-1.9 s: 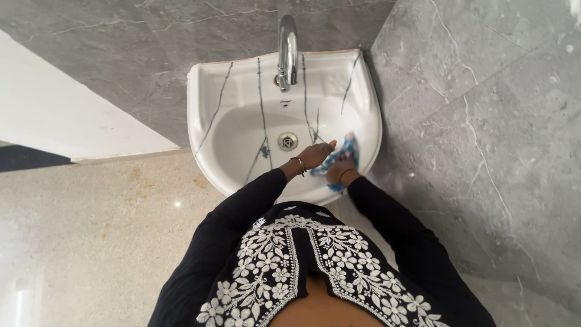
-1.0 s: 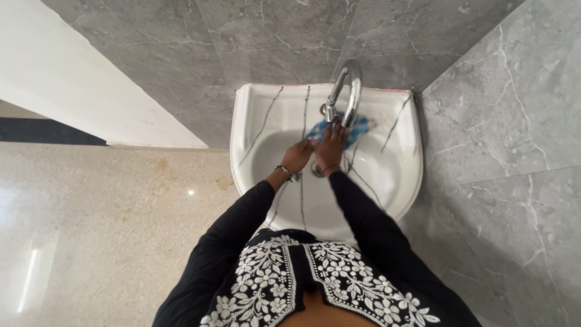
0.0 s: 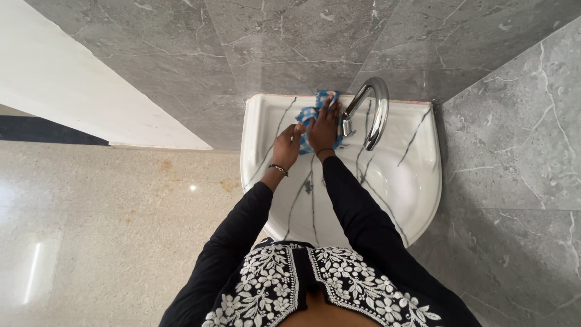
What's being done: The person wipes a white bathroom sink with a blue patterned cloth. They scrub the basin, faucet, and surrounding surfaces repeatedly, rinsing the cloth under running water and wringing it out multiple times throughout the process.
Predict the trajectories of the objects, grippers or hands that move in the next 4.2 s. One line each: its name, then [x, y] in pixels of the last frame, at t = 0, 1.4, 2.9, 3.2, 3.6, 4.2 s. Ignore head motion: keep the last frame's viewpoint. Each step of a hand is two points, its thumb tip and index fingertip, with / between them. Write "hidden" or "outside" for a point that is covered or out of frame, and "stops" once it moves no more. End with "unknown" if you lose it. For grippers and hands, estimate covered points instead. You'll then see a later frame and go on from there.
blue patterned cloth: [318, 122] [271, 119] [261, 143] [260, 123] [258, 105] [258, 123]
left hand: [299, 126]/[302, 130] [268, 126]/[253, 113] [276, 174]/[259, 146] [277, 156]/[254, 132] [277, 116]/[254, 100] [272, 146]/[249, 124]
right hand: [311, 117]/[329, 97] [271, 136]/[269, 116] [275, 172]/[258, 148] [269, 162]/[252, 135] [277, 122]/[262, 103] [269, 151]/[256, 129]

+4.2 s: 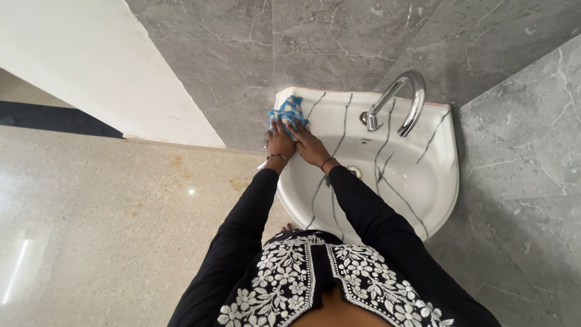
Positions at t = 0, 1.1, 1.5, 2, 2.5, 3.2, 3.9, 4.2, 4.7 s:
blue patterned cloth: [288, 118] [288, 135] [295, 113] [334, 117] [325, 120] [347, 125] [400, 134] [415, 133] [411, 129]
left hand: [298, 141]/[278, 119] [293, 158]/[273, 135] [304, 137]/[287, 101] [336, 147]/[339, 115] [321, 154]/[317, 115] [359, 166]/[355, 127] [409, 167]/[403, 134] [414, 170]/[428, 133] [406, 168]/[411, 129]
right hand: [298, 144]/[288, 122] [289, 153]/[278, 132] [301, 130]/[294, 109] [342, 146]/[345, 118] [320, 152]/[324, 115] [369, 151]/[359, 133] [403, 162]/[406, 135] [410, 155]/[427, 134] [403, 160]/[420, 127]

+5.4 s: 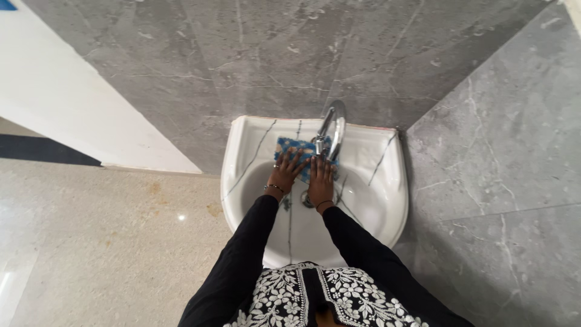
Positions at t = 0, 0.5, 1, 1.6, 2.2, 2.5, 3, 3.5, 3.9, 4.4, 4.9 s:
blue patterned cloth: [305, 155] [267, 148] [271, 144] [297, 151] [278, 146] [285, 143] [285, 153] [281, 146] [300, 146] [347, 158] [365, 148]
left hand: [294, 181]/[308, 159] [266, 171]/[262, 151] [277, 191]/[268, 150] [296, 194]/[299, 154] [273, 185]/[269, 148] [288, 183]/[284, 141] [278, 193]/[280, 158] [281, 173]/[275, 141] [296, 174]/[301, 146] [343, 201]/[348, 165] [361, 166]/[368, 144]
right hand: [316, 179]/[314, 157] [267, 171]/[261, 146] [270, 165]/[268, 141] [302, 177]/[305, 149] [271, 172]/[272, 143] [286, 171]/[289, 139] [286, 187]/[289, 156] [279, 168]/[280, 139] [313, 170]/[305, 147] [358, 182]/[355, 162] [361, 164]/[371, 143]

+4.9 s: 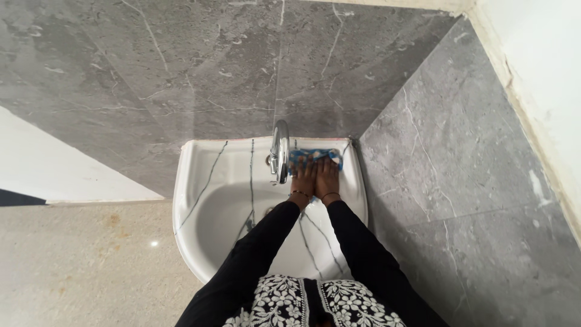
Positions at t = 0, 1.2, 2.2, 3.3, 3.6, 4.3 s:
blue patterned cloth: [315, 162] [350, 213] [327, 164] [338, 216] [301, 260] [185, 219]
left hand: [314, 179]/[317, 158] [339, 251]/[356, 223] [331, 191]/[333, 163] [302, 232]/[310, 222] [250, 235]/[254, 224] [151, 198]/[164, 194]
right hand: [313, 178]/[319, 157] [341, 238]/[354, 220] [329, 192]/[332, 155] [331, 236]/[339, 210] [295, 284]/[290, 265] [165, 255]/[176, 224]

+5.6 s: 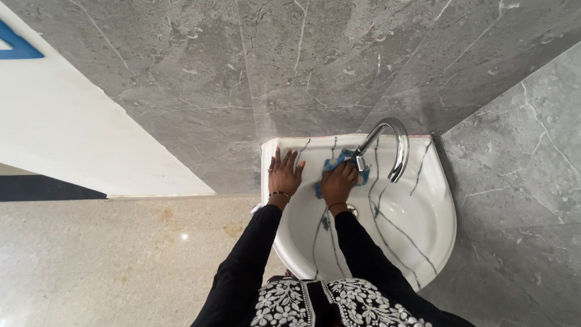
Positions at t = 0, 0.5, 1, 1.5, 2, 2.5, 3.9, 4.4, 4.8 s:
blue patterned cloth: [341, 170] [325, 167] [315, 165] [335, 161] [338, 162] [314, 172] [316, 168] [361, 180] [391, 177]
left hand: [303, 163]/[295, 152] [307, 171]/[300, 155] [317, 180]/[309, 155] [319, 191]/[310, 153] [316, 180]/[304, 149] [314, 178]/[301, 148] [319, 180]/[306, 149] [320, 185]/[316, 161] [321, 192]/[312, 160]
right hand: [327, 171]/[342, 160] [313, 181]/[312, 166] [289, 183]/[292, 162] [321, 168]/[323, 156] [327, 169]/[328, 155] [293, 187]/[293, 170] [293, 188]/[293, 167] [368, 194]/[358, 176] [361, 198]/[377, 171]

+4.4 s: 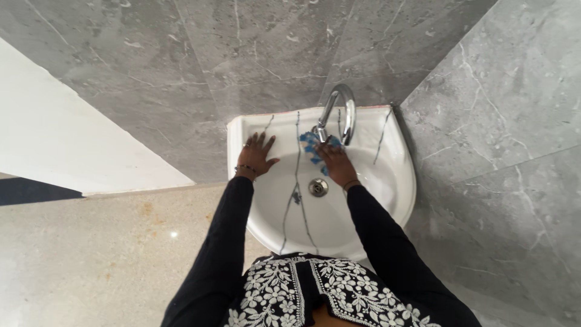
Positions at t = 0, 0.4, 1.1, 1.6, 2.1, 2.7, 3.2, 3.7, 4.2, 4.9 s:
blue patterned cloth: [320, 150] [350, 144] [364, 141] [345, 143] [334, 139] [361, 140] [354, 145] [340, 138] [363, 144] [340, 140]
left hand: [279, 159]/[273, 135] [284, 166]/[271, 136] [286, 163]/[272, 136] [287, 164]/[274, 136] [286, 161]/[273, 133] [285, 164]/[272, 135] [273, 151]/[270, 129] [304, 171]/[299, 133] stops
right hand: [328, 163]/[316, 146] [323, 168]/[336, 140] [349, 163]/[356, 128] [336, 160]/[329, 140] [316, 164]/[322, 135] [343, 162]/[350, 127] [353, 160]/[345, 140] [323, 164]/[326, 136] [353, 164]/[361, 128] [323, 164]/[327, 134]

